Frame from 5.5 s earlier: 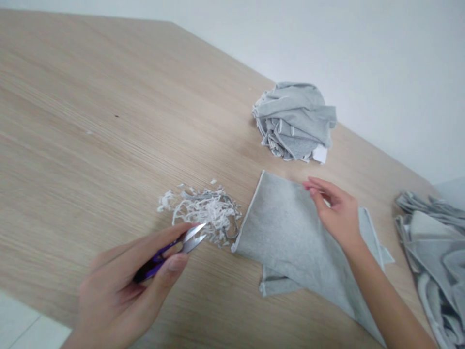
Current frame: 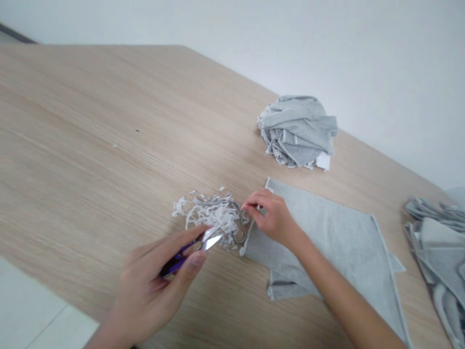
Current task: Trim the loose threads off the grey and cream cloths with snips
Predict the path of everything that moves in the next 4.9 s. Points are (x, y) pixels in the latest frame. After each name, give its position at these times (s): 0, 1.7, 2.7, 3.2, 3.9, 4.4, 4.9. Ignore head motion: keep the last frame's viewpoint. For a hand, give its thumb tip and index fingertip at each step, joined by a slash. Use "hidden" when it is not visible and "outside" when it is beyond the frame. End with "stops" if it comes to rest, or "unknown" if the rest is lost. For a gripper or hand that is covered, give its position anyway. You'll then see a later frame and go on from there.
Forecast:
left hand: (202, 252)/(205, 231) (200, 252)/(207, 234) (197, 249)/(201, 231) (199, 250)/(202, 232) (197, 254)/(204, 235) (188, 256)/(197, 236) (206, 255)/(209, 237)
right hand: (241, 207)/(240, 215) (374, 212)/(373, 210) (348, 211)/(347, 215) (271, 198)/(268, 205) (351, 212)/(351, 210) (341, 218)/(340, 219) (362, 202)/(358, 205)

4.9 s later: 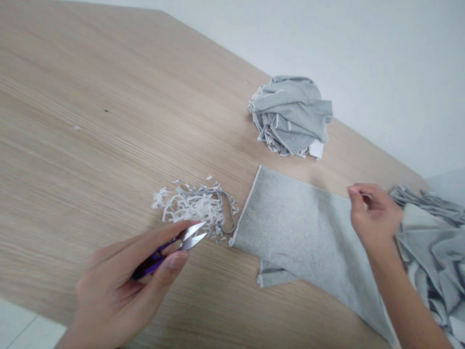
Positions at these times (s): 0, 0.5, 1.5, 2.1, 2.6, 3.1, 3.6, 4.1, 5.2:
purple-handled thread snips: (171, 248) (166, 248) (169, 253) (170, 251) (169, 250) (162, 255) (165, 259) (171, 259) (172, 257)
left hand: (187, 251)/(193, 229) (179, 250)/(183, 232) (171, 253)/(185, 230) (173, 253)/(187, 230) (173, 251)/(188, 228) (165, 256)/(179, 233) (168, 261)/(182, 234) (173, 259)/(193, 235) (179, 259)/(193, 233)
right hand: (354, 191)/(350, 194) (179, 218)/(167, 214) (329, 195)/(333, 194) (334, 193)/(331, 196) (359, 184)/(354, 186) (183, 205)/(186, 211) (185, 202)/(174, 193) (333, 186)/(336, 186) (349, 193)/(347, 195)

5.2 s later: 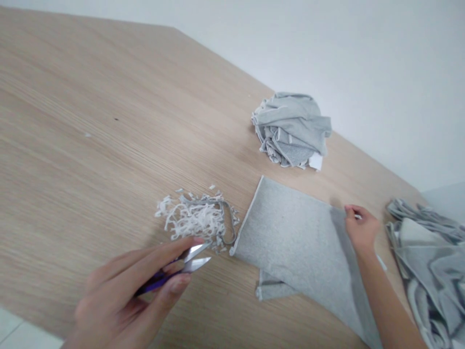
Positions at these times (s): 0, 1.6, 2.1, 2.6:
purple-handled thread snips: (174, 269) hidden hidden (170, 277)
right hand: (348, 206)/(345, 208) (334, 207)/(333, 208) (330, 207)/(326, 207) (329, 207)/(325, 209)

